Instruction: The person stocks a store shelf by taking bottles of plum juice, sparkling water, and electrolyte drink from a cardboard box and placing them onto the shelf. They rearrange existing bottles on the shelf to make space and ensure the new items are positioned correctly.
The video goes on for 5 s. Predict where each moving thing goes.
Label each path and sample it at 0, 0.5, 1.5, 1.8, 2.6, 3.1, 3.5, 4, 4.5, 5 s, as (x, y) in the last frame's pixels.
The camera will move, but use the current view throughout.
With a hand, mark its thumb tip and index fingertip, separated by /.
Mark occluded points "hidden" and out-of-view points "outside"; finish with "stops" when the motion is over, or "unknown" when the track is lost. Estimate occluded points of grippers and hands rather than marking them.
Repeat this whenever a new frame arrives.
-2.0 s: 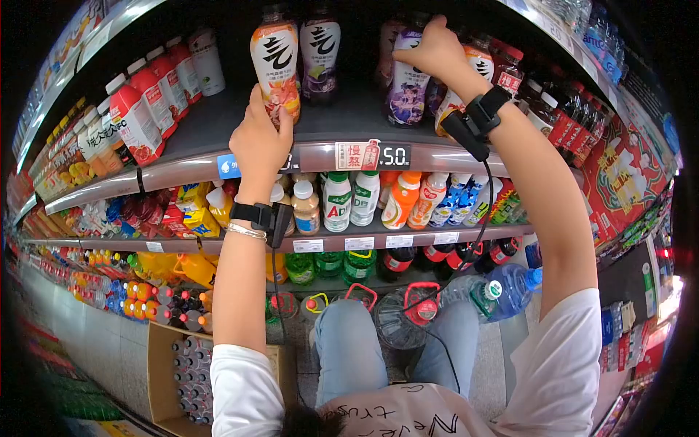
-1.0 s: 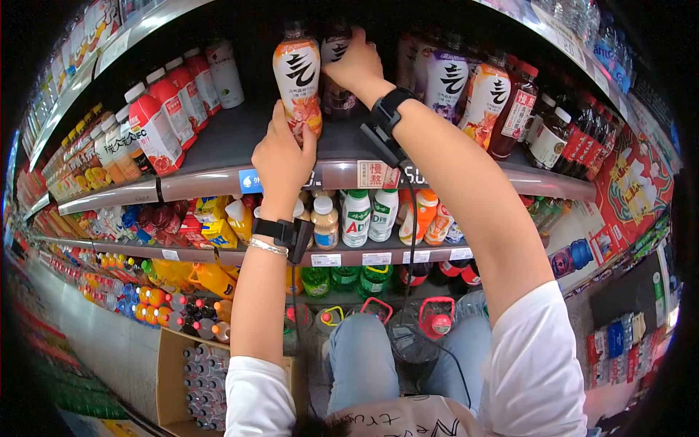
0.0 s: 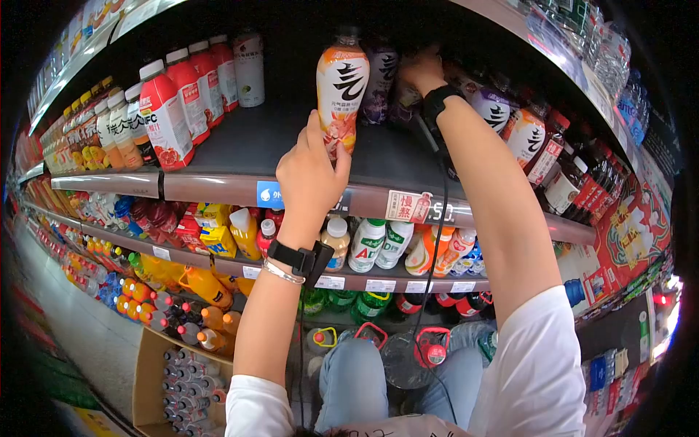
pink-label sparkling water bottle: (408, 87) hidden hidden hidden hidden hidden hidden (368, 80) (395, 90) (406, 89)

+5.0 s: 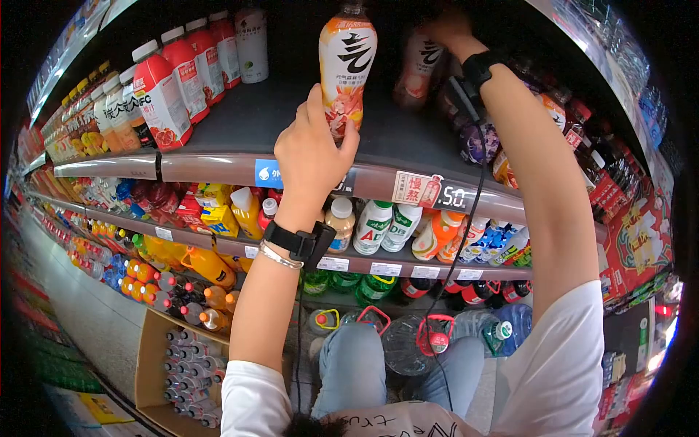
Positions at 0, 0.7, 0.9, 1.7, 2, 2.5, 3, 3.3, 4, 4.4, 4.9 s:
orange-label sparkling water bottle: (347, 66) (388, 76) (430, 77) (448, 83) (452, 77) (435, 100) stops
purple-label sparkling water bottle: (369, 58) (369, 58) (369, 58) (369, 58) (369, 58) (369, 58) (369, 58) (369, 58) (369, 58) (342, 59) (406, 90)
pink-label sparkling water bottle: (418, 66) (453, 67) (453, 67) (453, 67) (453, 67) (421, 48) (424, 54) (415, 71) stops
left hand: (348, 124)/(318, 87) (391, 136)/(364, 95) (405, 136)/(393, 111) (424, 137)/(417, 127) (419, 142)/(411, 128) (355, 136)/(351, 126) (348, 147)/(341, 141) (348, 150)/(342, 144) (348, 149)/(340, 144) (349, 150)/(340, 146) (363, 155)/(348, 128)
right hand: (415, 20)/(427, 3) (412, 178)/(425, 143) (417, 182)/(430, 144) (434, 150)/(431, 122) (425, 115)/(417, 102) (383, 84)/(380, 76) (383, 78)/(384, 76) (392, 84)/(394, 83) (377, 37)/(378, 32) (334, 11)/outside (400, 25)/(410, 23)

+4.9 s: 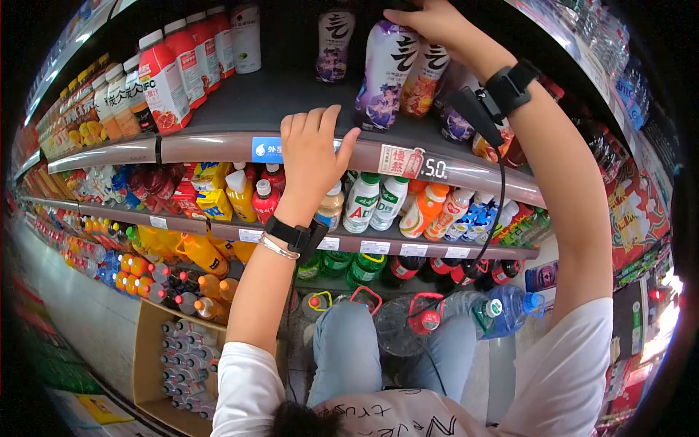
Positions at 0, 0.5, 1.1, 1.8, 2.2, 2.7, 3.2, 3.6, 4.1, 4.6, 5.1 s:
purple-label sparkling water bottle: (388, 72) (444, 86) (440, 102) stops
purple-label sparkling water bottle: (334, 44) (334, 44) (334, 44) (338, 41) (365, 47) (365, 46) (363, 47) (363, 47) (363, 47) (363, 47) hidden
pink-label sparkling water bottle: hidden hidden hidden (311, 42) (311, 42) (311, 42) (318, 38) (321, 40) (346, 49) (378, 55) hidden
left hand: (351, 130)/(337, 107) (432, 154)/(427, 122) (375, 145)/(371, 124) (362, 154)/(356, 125) (362, 153)/(357, 125) (362, 155)/(357, 125) (362, 155)/(356, 125) (363, 155)/(355, 126) (361, 153)/(356, 126) (362, 154)/(358, 125) (318, 252)/(317, 232)
right hand: (383, 18)/(393, 16) (447, 37)/(455, 28) (355, 27)/(354, 5) outside outside outside outside (331, 4)/outside (352, 0)/outside (381, 16)/outside (370, 205)/(371, 197)

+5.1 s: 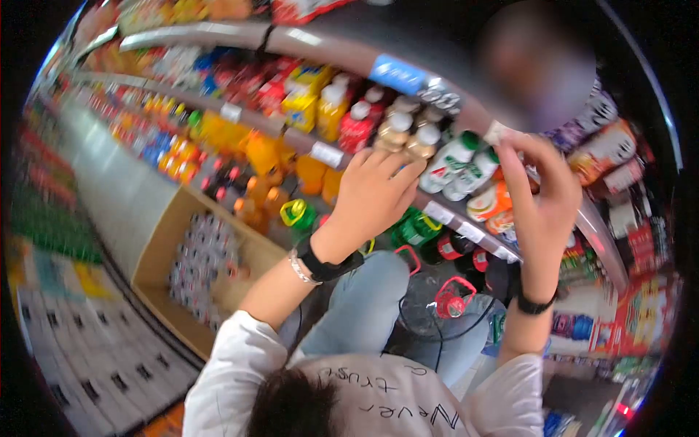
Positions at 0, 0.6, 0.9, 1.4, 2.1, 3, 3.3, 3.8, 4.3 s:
white lime electrolyte drink bottle: hidden (223, 321) (223, 321) (221, 322) (232, 300) (392, 277) (476, 153) (496, 15) (488, 32)
left hand: (408, 185)/(417, 165) (212, 299)/(211, 297) (216, 318)/(206, 316) (221, 323)/(212, 324) (231, 309)/(221, 298) (394, 271)/(405, 213) (429, 228)/(430, 137) (425, 132)/(435, 94) (427, 140)/(436, 107)
right hand: (501, 152)/(503, 146) (286, 273)/(285, 266) (261, 280)/(259, 274) (284, 286)/(284, 281) (319, 301)/(316, 288) (359, 321)/(368, 265) (432, 194)/(450, 152) (465, 35)/(489, 28) (467, 49)/(483, 38)

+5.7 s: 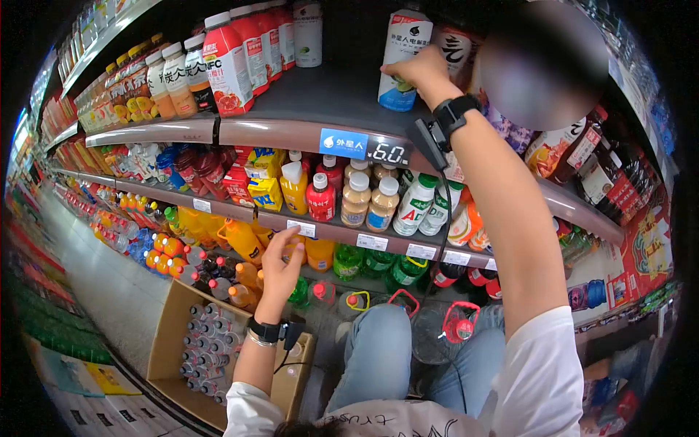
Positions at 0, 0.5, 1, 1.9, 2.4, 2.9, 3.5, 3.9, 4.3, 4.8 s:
white lime electrolyte drink bottle: (404, 59) (402, 47) (407, 42) (401, 45) stops
pink-label sparkling water bottle: (241, 352) (241, 352) (241, 352) (241, 352) (238, 353) (240, 360) (335, 352) (482, 198) (463, 81) (453, 72)
left hand: (299, 246)/(296, 230) (299, 235)/(299, 222) (295, 236)/(293, 224) (239, 361)/(234, 354) (244, 354)/(231, 350) (243, 360)/(236, 354) (325, 359)/(316, 322) (468, 263)/(453, 188) (449, 143)/(436, 97) (441, 133)/(443, 103)
right hand: (382, 71)/(421, 56) (381, 59)/(403, 49) (396, 54)/(406, 44) (294, 189)/(295, 175) (257, 339)/(259, 332) (275, 344)/(275, 338) (333, 376)/(330, 328) (467, 249)/(473, 198) (450, 98)/(469, 79) (437, 85)/(455, 72)

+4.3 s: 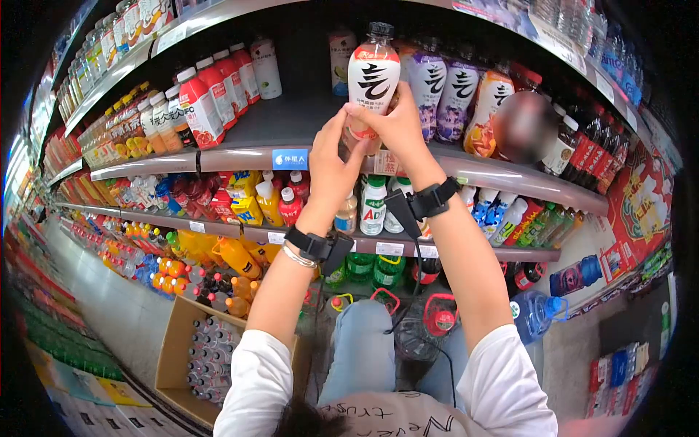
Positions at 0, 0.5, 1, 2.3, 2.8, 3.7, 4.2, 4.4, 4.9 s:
pink-label sparkling water bottle: (371, 87) (374, 81) (382, 77) (379, 74) (381, 82) (382, 88) stops
left hand: (364, 143)/(343, 107) (366, 135)/(361, 110) (377, 139)/(372, 118) (384, 141)/(380, 119) (377, 131)/(371, 100) (377, 133)/(372, 105) (311, 227)/(308, 199) (243, 299)/(238, 285) (272, 367)/(267, 361)
right hand: (349, 106)/(377, 84) (356, 97)/(376, 81) (357, 123)/(390, 94) (348, 94)/(369, 82) (463, 129)/(472, 115) (483, 132)/(504, 119) (471, 139)/(481, 117) (388, 221)/(394, 202) (263, 339)/(268, 336)

